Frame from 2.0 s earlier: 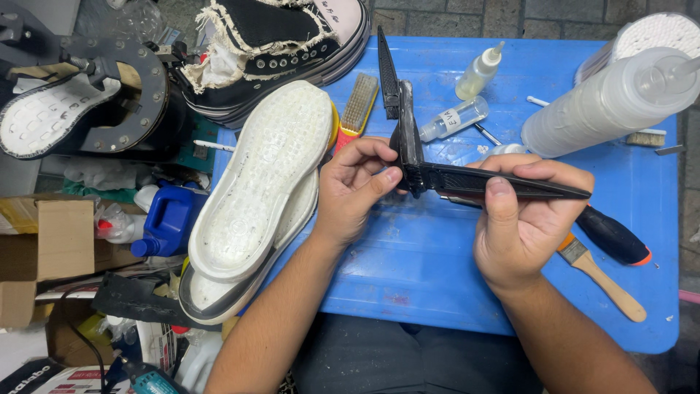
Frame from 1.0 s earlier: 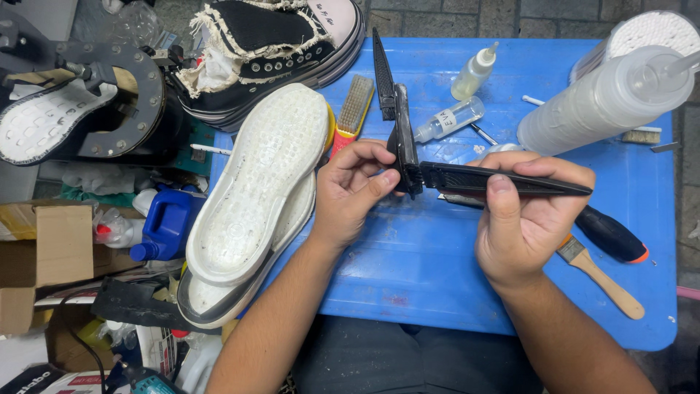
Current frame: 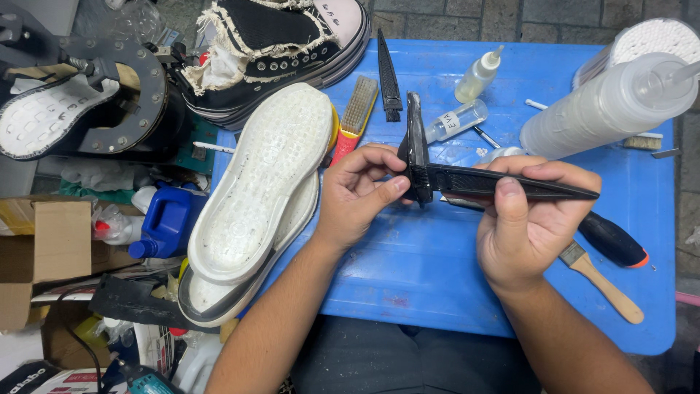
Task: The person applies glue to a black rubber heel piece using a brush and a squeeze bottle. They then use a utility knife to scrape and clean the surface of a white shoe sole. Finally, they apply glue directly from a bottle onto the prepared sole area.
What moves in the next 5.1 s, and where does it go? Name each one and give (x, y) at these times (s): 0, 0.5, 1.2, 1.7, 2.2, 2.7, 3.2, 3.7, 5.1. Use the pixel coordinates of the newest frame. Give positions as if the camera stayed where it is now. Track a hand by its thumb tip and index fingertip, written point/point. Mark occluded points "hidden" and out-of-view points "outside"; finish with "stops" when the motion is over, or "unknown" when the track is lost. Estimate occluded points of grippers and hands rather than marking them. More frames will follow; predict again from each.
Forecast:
black curved rubber heel piece: (416, 155) (414, 156) (416, 158) (416, 158) (417, 157) (418, 157) (417, 160) (420, 158) (429, 166)
black tapered glue brush: (505, 185) (513, 184) (505, 186) (511, 181) (518, 183) (505, 184) (515, 179) (518, 173) (527, 171)
left hand: (401, 183)/(399, 167) (402, 182)/(398, 170) (405, 183)/(395, 157) (406, 184)/(396, 156) (409, 186)/(410, 152) (407, 188)/(410, 153) (407, 189)/(411, 155) (410, 193)/(412, 161) (417, 201)/(424, 159)
right hand: (504, 181)/(539, 177) (513, 179)/(548, 177) (507, 181)/(539, 179) (514, 179)/(552, 173) (523, 179)/(557, 173) (509, 182)/(541, 179) (515, 177)/(549, 174) (524, 171)/(557, 168) (531, 173)/(567, 168)

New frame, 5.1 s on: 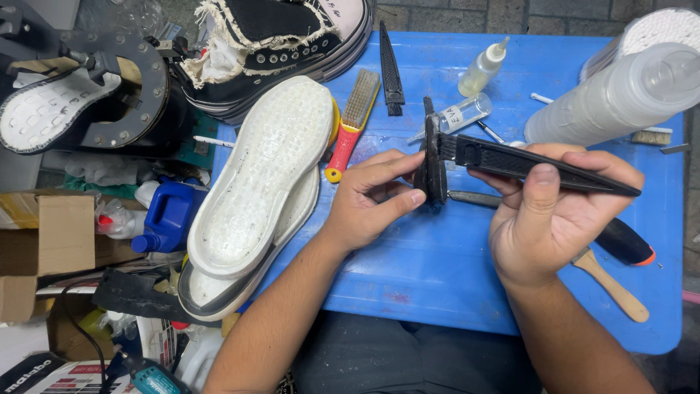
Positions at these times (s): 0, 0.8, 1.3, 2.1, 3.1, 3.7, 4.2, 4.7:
black curved rubber heel piece: (432, 162) (432, 169) (434, 181) (428, 175) (429, 177) (423, 171) (418, 166) (420, 165)
black tapered glue brush: (534, 169) (534, 165) (537, 154) (531, 179) (545, 163) (536, 179) (528, 185) (515, 185)
left hand: (420, 198)/(427, 155) (419, 205)/(420, 141) (415, 215)/(428, 150) (412, 207)/(421, 139) (411, 208)/(421, 142) (410, 200)/(416, 135) (409, 196)/(410, 129) (407, 197)/(408, 131)
right hand: (538, 170)/(576, 166) (541, 170)/(574, 159) (548, 162)/(580, 151) (539, 173)/(575, 171) (542, 168)/(584, 167) (538, 179)/(579, 176) (527, 181)/(570, 179) (510, 181)/(557, 178)

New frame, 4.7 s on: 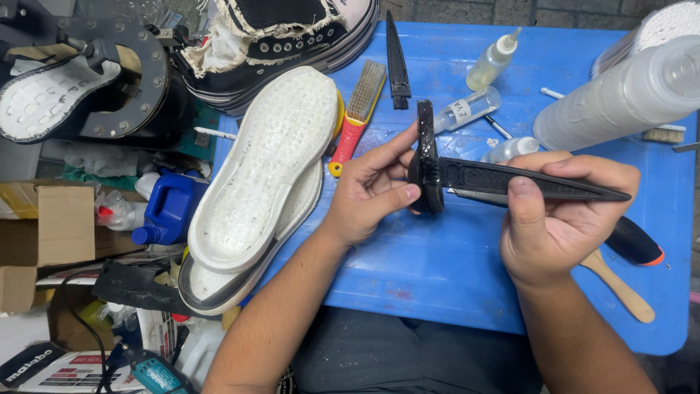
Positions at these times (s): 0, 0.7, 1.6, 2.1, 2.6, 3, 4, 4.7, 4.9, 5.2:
black curved rubber heel piece: (427, 162) (432, 175) (421, 159) (405, 159) (409, 151) (405, 129) (419, 63) (481, 27) (473, 36) (468, 53)
black tapered glue brush: (525, 183) (534, 170) (576, 170) (530, 186) (551, 169) (560, 192) (549, 176) (549, 173) stops
left hand: (414, 193)/(415, 127) (415, 205)/(427, 138) (402, 179)/(410, 124) (386, 152)/(403, 107) (393, 150)/(409, 109) (383, 149)/(402, 121) (393, 48)/(407, 37) (478, 23)/(470, 22) (463, 42)/(461, 39) (457, 59)/(452, 57)
right hand: (520, 179)/(568, 177) (532, 173)/(581, 171) (585, 189)/(628, 176) (551, 188)/(567, 172) (559, 167)/(584, 163) (594, 177)/(586, 167) (575, 155)/(570, 149) (570, 153)/(564, 147) stops

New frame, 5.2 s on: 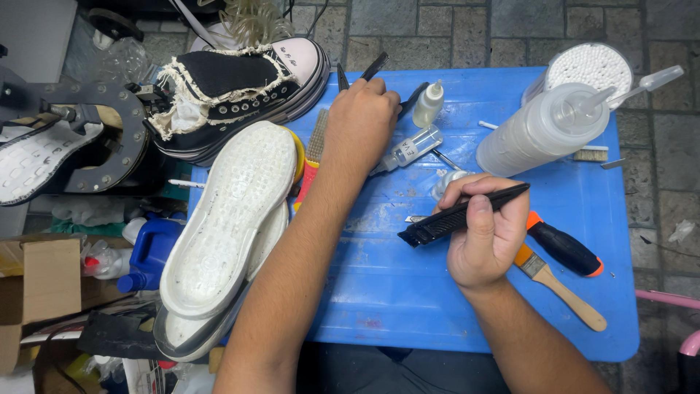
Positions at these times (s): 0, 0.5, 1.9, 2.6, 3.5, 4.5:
black curved rubber heel piece: (405, 103) (368, 129) stops
black tapered glue brush: (464, 214) (476, 215) (338, 236) (374, 249) (357, 233) (354, 230)
left hand: (392, 111)/(388, 109) (349, 158)/(347, 155) (342, 227)/(342, 240) (371, 255)/(367, 257) (349, 218)/(342, 237) (355, 214)/(342, 226)
right hand: (478, 199)/(476, 190) (498, 190)/(498, 192) (540, 313)/(550, 304) (388, 280)/(394, 253) (283, 363)/(279, 345) outside/(292, 346)

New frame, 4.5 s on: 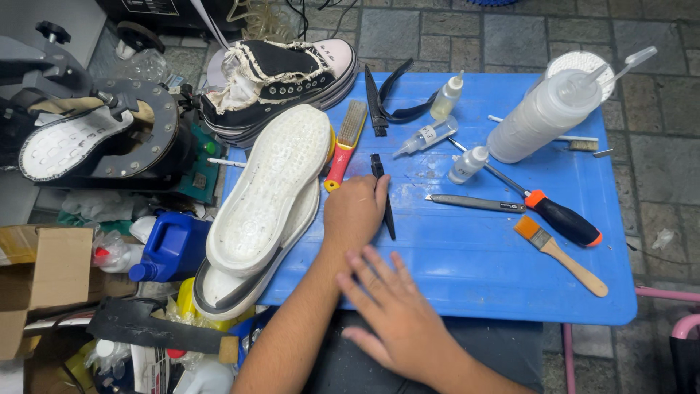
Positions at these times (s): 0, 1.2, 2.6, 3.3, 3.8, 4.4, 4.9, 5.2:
black tapered glue brush: (384, 197) hidden (365, 167) stops
all-white shoe sole: (270, 188) (397, 223) (403, 260) (345, 229) (379, 240) (385, 258) (384, 251) (381, 243)
grey utility knife: (476, 202) (476, 202) (476, 202) (476, 202) (461, 209) (418, 226) (412, 220) (407, 223)
left hand: (387, 180)/(373, 195) (415, 299)/(336, 204) (363, 194)/(405, 153) (302, 161)/(354, 127) (341, 166)/(387, 146) (359, 176)/(396, 162) (351, 175)/(391, 165) (342, 168)/(380, 149)
right hand: (346, 340)/(338, 282) (425, 232)/(421, 182) (428, 251)/(408, 203) (425, 234)/(424, 222) (466, 222)/(461, 202) (431, 240)/(413, 219) (428, 232)/(410, 214) (425, 233)/(408, 214)

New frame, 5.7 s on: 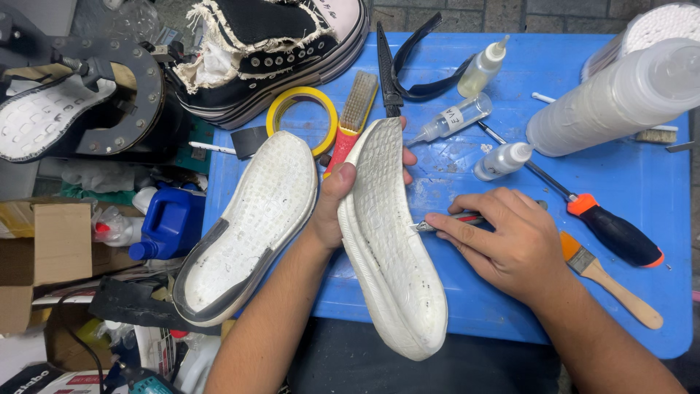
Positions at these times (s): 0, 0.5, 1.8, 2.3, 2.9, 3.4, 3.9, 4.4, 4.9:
black curved rubber heel piece: (415, 85) (415, 85) (415, 85) (415, 85) (415, 85) (415, 85) (415, 85) (415, 85) (442, 76)
all-white shoe sole: (390, 241) (398, 252) (405, 256) (402, 257) (402, 256) (402, 257) (404, 259) (402, 270) (401, 271)
grey utility knife: (465, 220) (435, 239) (436, 248) (436, 244) (438, 245) (436, 249) (435, 235) (460, 227) (460, 227)
left hand: (346, 166)/(398, 122) (370, 169)/(419, 170) (383, 170)/(425, 172) (381, 171)/(425, 173) (380, 169)/(422, 174) (381, 169)/(422, 174) (385, 173)/(424, 168) (413, 168)/(412, 146) (433, 88)/(427, 70)
right hand: (445, 233)/(429, 218) (439, 250)/(431, 234) (442, 257)/(421, 238) (445, 255)/(426, 235) (443, 250)/(419, 232) (443, 255)/(417, 237) (443, 248)/(428, 227) (445, 239)/(448, 215) (449, 241)/(450, 218)

